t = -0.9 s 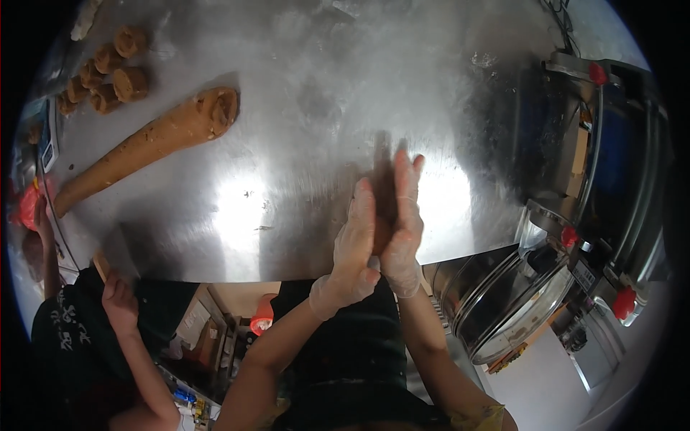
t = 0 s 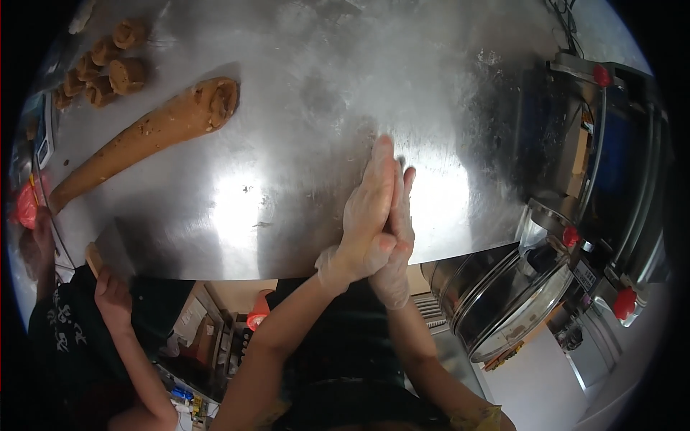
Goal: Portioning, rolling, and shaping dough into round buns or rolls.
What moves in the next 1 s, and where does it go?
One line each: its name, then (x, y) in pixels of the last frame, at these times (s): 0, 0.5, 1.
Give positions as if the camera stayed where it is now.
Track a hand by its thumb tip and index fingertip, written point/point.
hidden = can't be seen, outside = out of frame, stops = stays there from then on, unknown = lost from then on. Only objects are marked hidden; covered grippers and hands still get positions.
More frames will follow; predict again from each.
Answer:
left hand: (384, 254)/(377, 153) (378, 271)/(365, 172) (341, 214)/(320, 157)
right hand: (402, 247)/(397, 165) (422, 239)/(421, 157) (403, 237)/(422, 190)

